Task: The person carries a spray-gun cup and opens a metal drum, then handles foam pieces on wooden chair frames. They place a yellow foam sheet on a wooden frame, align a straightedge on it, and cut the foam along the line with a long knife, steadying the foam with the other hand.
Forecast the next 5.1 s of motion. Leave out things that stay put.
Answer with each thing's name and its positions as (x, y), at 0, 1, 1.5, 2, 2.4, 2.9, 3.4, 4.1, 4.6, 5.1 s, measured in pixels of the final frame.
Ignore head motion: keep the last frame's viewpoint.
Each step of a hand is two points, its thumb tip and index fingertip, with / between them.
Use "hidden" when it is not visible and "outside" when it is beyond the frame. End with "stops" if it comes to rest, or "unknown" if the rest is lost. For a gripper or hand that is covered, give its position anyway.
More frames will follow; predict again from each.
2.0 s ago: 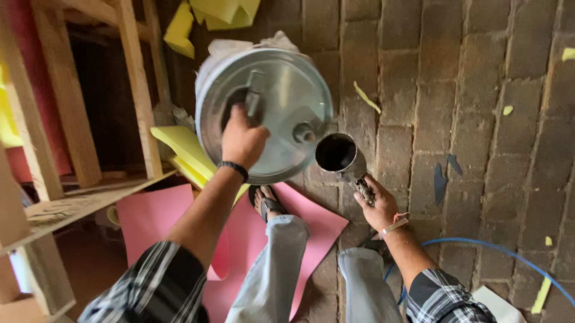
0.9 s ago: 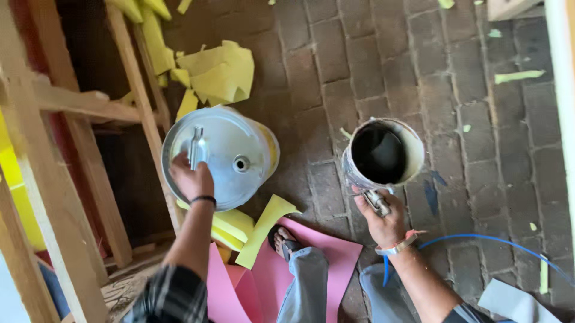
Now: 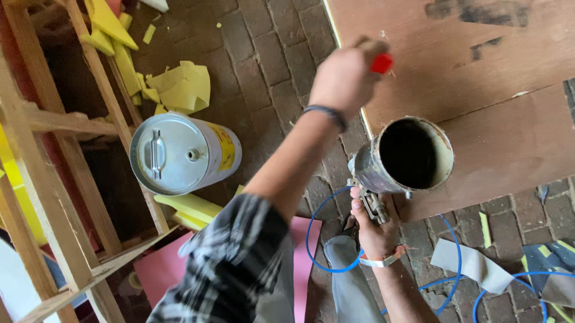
spray gun with metal cup: (394, 166) (271, 127) (273, 131) (274, 131) (272, 128) (268, 128) (265, 128) (249, 117) (81, 129) outside
small red cap: (382, 63) (187, 152) (187, 150) (188, 151) (189, 150) (184, 151) (174, 153) (158, 155) stops
left hand: (375, 75)/(382, 55) (199, 158)/(189, 152) (195, 154)/(190, 151) (192, 154)/(191, 151) (189, 150)/(193, 149) (186, 149)/(194, 144) (201, 149)/(193, 150) (189, 189)/(181, 180) outside outside
right hand: (356, 201)/(362, 190) (261, 168)/(265, 157) (263, 171)/(266, 160) (265, 171)/(268, 161) (263, 170)/(268, 159) (262, 169)/(264, 161) (258, 170)/(261, 157) (246, 166)/(247, 157) (160, 219)/(139, 191) outside

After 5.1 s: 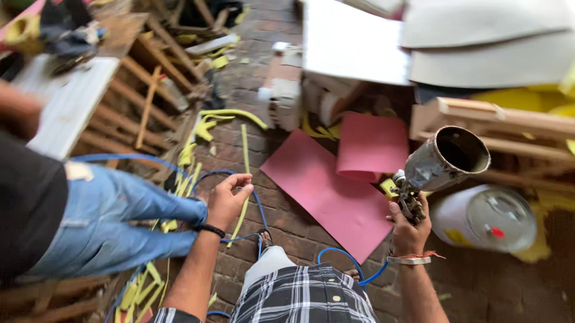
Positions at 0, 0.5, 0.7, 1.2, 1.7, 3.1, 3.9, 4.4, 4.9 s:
spray gun with metal cup: (436, 168) (268, 90) (239, 69) (200, 3) outside outside outside outside outside
left hand: (249, 186)/(247, 176) (161, 181)/(163, 176) (162, 151)/(163, 145) (80, 38)/(99, 35) (100, 24)/(97, 24) outside outside outside outside
right hand: (394, 203)/(411, 187) (254, 134)/(262, 116) (227, 114)/(236, 96) (198, 42)/(199, 33) (167, 0)/outside outside outside outside outside

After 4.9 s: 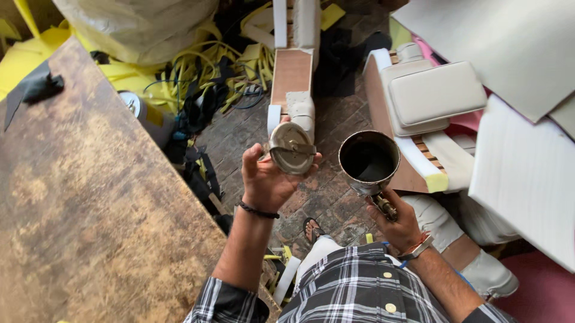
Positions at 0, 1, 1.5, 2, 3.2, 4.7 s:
spray gun with metal cup: (370, 169) (456, 166) (472, 176) (478, 176) (475, 184) (468, 178)
round metal cup lid: (292, 148) (544, 138) (537, 153) (543, 160) (560, 179) (553, 167)
left hand: (258, 146)/(292, 120) (518, 182)/(461, 86) (500, 200)/(506, 102) (509, 201)/(531, 122) (545, 224)/(542, 135) (547, 193)/(539, 102)
right hand: (369, 209)/(372, 191) (432, 208)/(443, 189) (440, 214)/(461, 196) (450, 216)/(473, 197) (446, 220)/(473, 207) (443, 218)/(474, 201)

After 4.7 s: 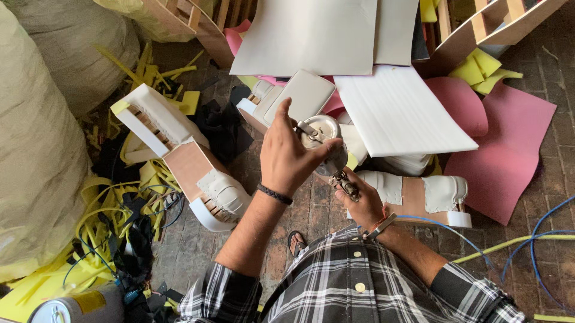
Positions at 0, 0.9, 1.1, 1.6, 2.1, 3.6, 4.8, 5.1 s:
spray gun with metal cup: (327, 154) (347, 161) (357, 164) (438, 155) (569, 189) outside outside outside
round metal cup lid: (319, 133) (353, 155) (377, 163) (448, 136) outside outside outside outside
left hand: (338, 145)/(287, 100) (356, 162)/(321, 101) (363, 165)/(330, 102) (440, 165)/(406, 100) (439, 155)/(451, 143) outside outside outside
right hand: (338, 192)/(344, 166) (350, 200)/(357, 176) (357, 201)/(364, 178) (404, 195)/(407, 178) (474, 215)/(486, 205) outside outside outside

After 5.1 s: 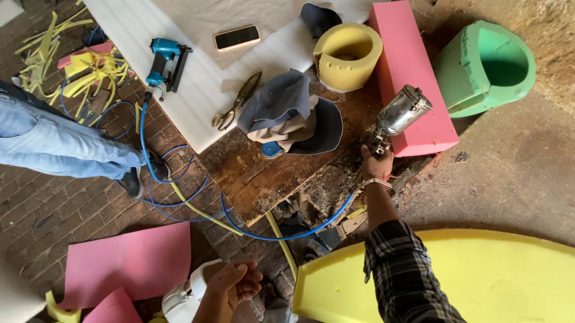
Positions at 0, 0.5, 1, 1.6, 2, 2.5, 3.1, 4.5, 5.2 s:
spray gun with metal cup: (398, 117) (377, 120) hidden hidden hidden hidden hidden hidden hidden
round metal cup lid: (417, 98) (397, 101) hidden hidden hidden hidden hidden hidden hidden
left hand: (239, 266)/(253, 265) (204, 251)/(231, 223) outside/(129, 308) outside outside outside outside outside outside
right hand: (363, 145)/(383, 145) (272, 207)/(266, 203) (153, 297)/(130, 291) outside outside outside outside outside outside

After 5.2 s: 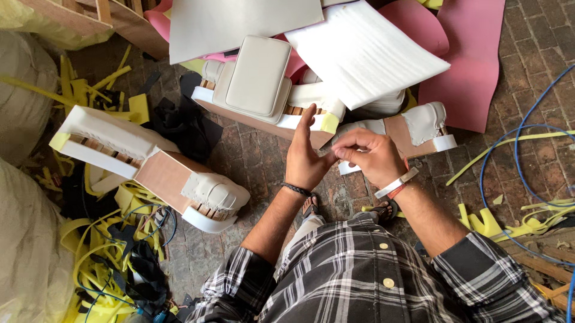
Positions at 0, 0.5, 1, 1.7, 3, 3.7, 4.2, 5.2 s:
left hand: (340, 152)/(310, 105) (350, 166)/(310, 106) (346, 158)/(314, 100) (341, 151)/(329, 102) (447, 201)/(471, 170) (549, 222)/outside (549, 131)/(559, 126) outside
right hand: (337, 152)/(334, 148) (347, 140)/(343, 145) (340, 144)/(337, 146) (378, 118)/(378, 145) (488, 167)/(482, 172) outside outside outside

